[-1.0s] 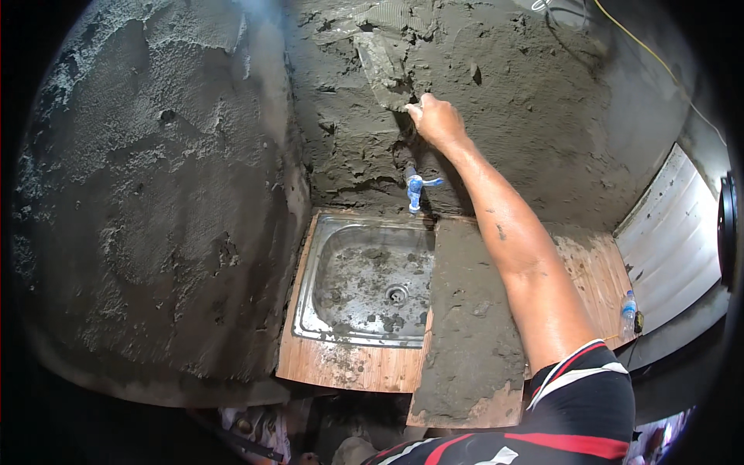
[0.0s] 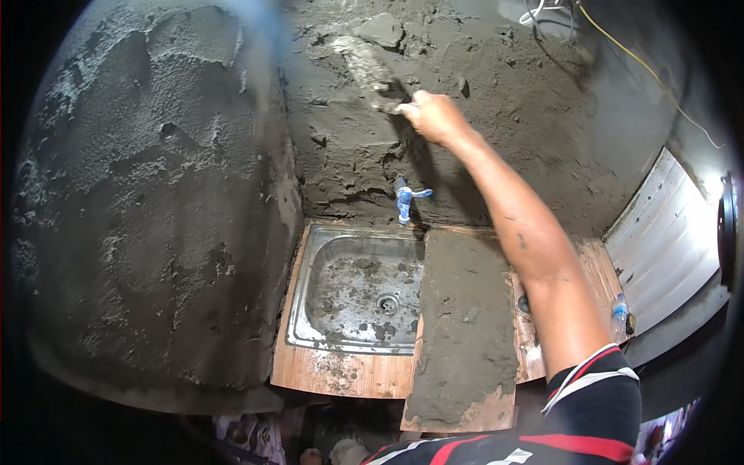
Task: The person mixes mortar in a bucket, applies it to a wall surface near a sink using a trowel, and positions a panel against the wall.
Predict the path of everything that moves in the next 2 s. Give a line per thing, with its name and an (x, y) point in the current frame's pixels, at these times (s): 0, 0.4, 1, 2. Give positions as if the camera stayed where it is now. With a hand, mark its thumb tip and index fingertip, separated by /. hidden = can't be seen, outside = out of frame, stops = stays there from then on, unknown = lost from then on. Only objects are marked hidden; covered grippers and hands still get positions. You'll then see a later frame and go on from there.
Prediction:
mortar-covered metal trowel: (372, 77) (323, 81) (378, 60) (521, 103)
right hand: (400, 107)/(418, 108) (345, 100)/(359, 96) (402, 86)/(418, 84) (537, 131)/(549, 146)

